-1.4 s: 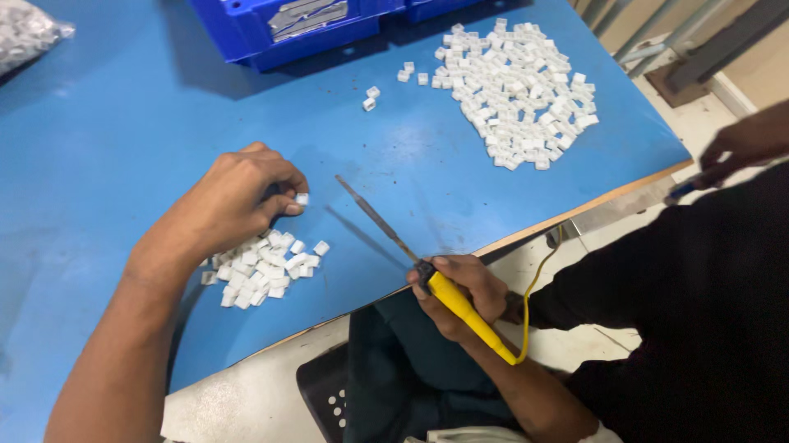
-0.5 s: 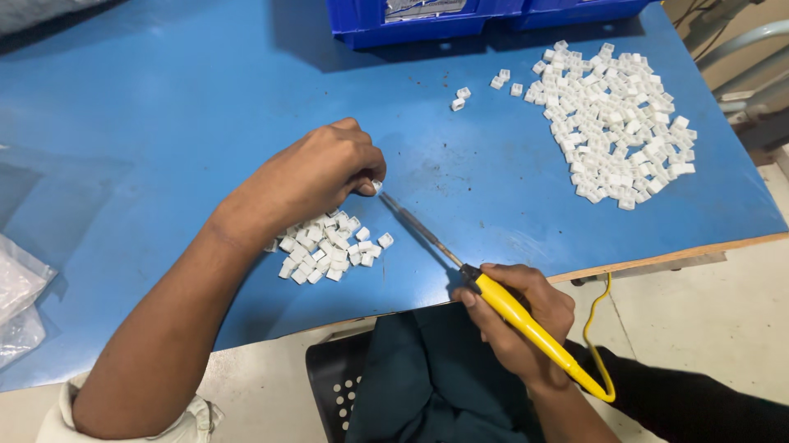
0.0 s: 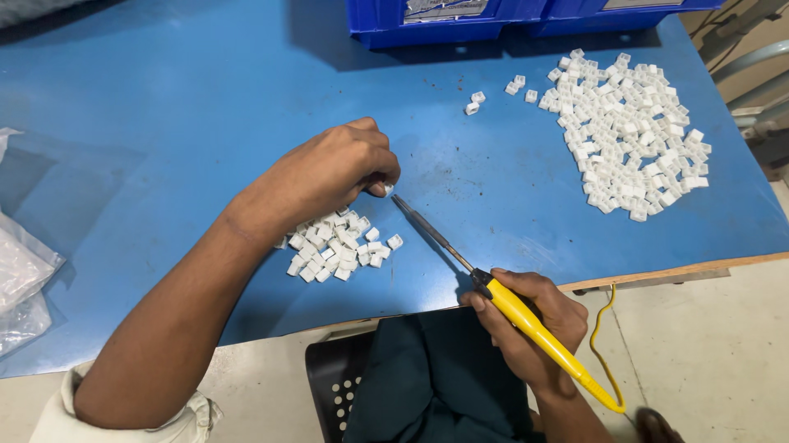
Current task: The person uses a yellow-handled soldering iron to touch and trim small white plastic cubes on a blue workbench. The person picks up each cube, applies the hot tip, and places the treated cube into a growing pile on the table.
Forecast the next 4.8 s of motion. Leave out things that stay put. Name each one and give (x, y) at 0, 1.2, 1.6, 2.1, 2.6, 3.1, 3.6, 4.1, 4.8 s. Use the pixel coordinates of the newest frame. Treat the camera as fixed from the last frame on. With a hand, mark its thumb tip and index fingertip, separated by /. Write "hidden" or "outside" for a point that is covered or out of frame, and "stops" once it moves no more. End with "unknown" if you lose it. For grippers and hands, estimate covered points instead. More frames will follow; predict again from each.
left hand: (385, 187)/(383, 187) (387, 185)/(386, 189) (392, 188)/(385, 196) (393, 188)/(387, 194) (392, 186)/(391, 190) (373, 191)/(402, 185) (389, 190)/(384, 190) (388, 193)/(387, 197) (389, 182)/(391, 173)

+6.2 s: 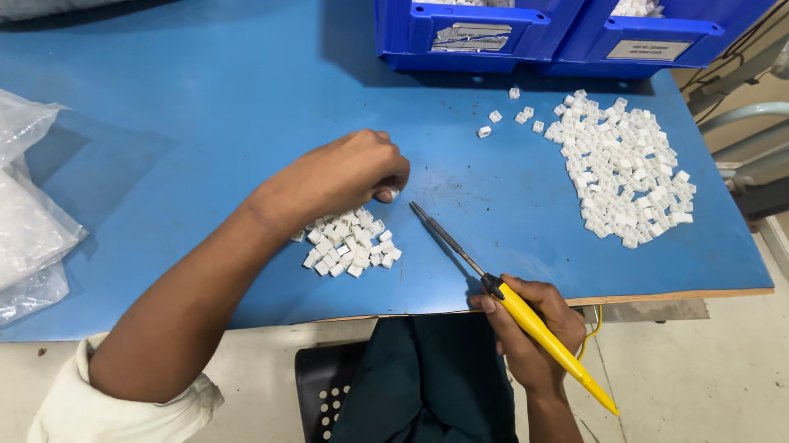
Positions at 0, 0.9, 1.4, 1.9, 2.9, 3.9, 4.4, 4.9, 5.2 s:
small white plastic cube: (393, 193) (412, 196) (406, 189) (403, 192) (412, 196) (519, 130) stops
left hand: (387, 189)/(385, 188) (404, 192)/(405, 197) (399, 188)/(424, 179) (404, 207)/(407, 189) (404, 197)/(401, 197) (397, 249)/(390, 239) (399, 221)/(387, 217) (399, 205)/(399, 190) (389, 194)/(397, 183)

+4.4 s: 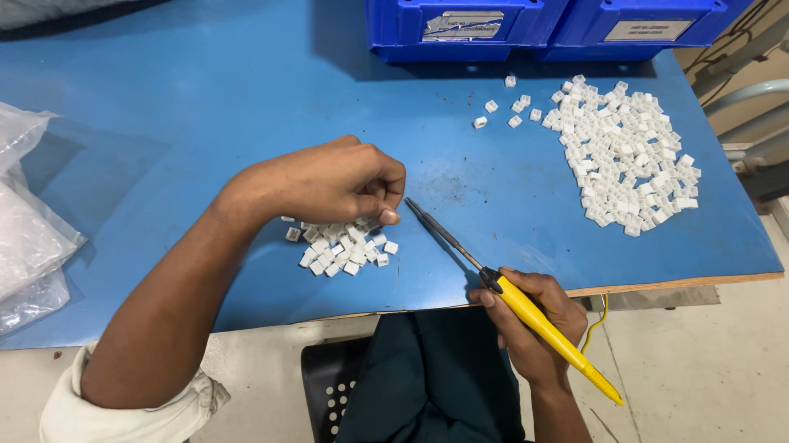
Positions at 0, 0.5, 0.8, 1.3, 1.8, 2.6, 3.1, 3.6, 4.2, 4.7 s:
small white plastic cube: hidden (391, 187) (387, 186) (397, 194) (402, 193) (401, 195) (400, 197) (402, 193) (516, 115) (516, 115)
left hand: (392, 218)/(380, 215) (393, 202)/(393, 187) (383, 191)/(391, 180) (392, 192)/(393, 189) (401, 192)/(395, 188) (399, 196)/(406, 182) (392, 193)/(391, 197) (392, 189)/(393, 193) (395, 238)/(383, 207) (388, 258)/(395, 244)

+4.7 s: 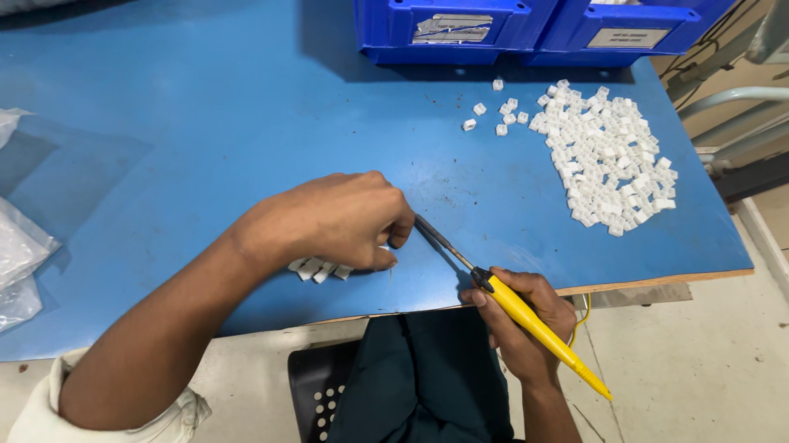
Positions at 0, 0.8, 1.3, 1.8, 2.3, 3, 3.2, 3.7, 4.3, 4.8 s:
small white plastic cube: hidden hidden (384, 192) (390, 195) (393, 194) (384, 190) (381, 188) (392, 193) (386, 190) (461, 113)
left hand: (381, 260)/(387, 246) (364, 176)/(368, 176) (380, 189)/(380, 190) (381, 191)/(382, 196) (382, 190)/(386, 195) (391, 200)/(391, 188) (380, 195)/(384, 182) (377, 193)/(379, 196) (385, 193)/(375, 182) (385, 267)/(375, 231)

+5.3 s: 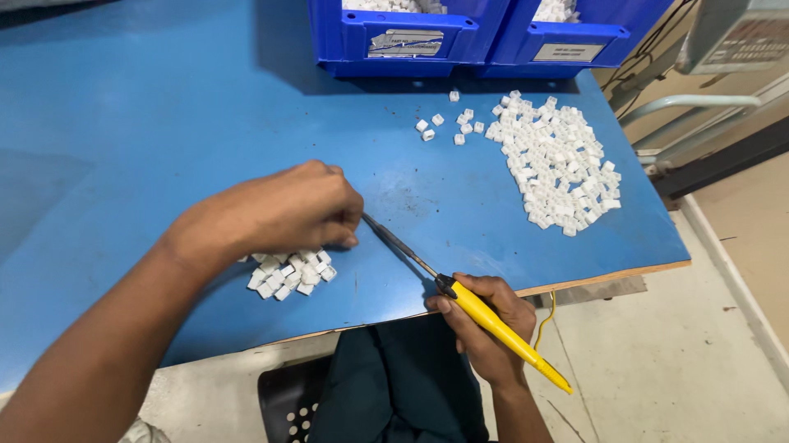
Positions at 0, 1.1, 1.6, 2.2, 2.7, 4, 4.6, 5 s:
small white plastic cube: hidden (338, 197) (353, 204) (359, 208) (352, 202) (359, 206) (464, 131) (464, 131)
left hand: (357, 243)/(344, 233) (343, 199)/(338, 192) (354, 205)/(348, 202) (359, 209)/(354, 207) (345, 205)/(374, 197) (348, 202)/(350, 205) (344, 255)/(346, 228) (353, 204)/(352, 197)

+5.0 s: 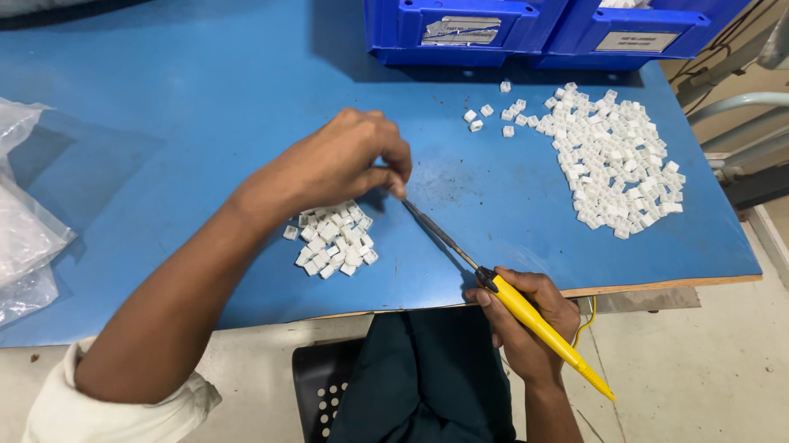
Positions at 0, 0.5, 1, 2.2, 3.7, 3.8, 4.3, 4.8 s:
small white plastic cube: hidden (389, 185) (398, 195) (396, 189) (457, 161) (487, 149) stops
left hand: (400, 190)/(399, 183) (386, 191)/(391, 182) (395, 192)/(394, 193) (397, 202)/(393, 189) (393, 199)/(403, 149) (386, 202)/(390, 158) (373, 223)/(374, 213) (377, 188)/(380, 188)

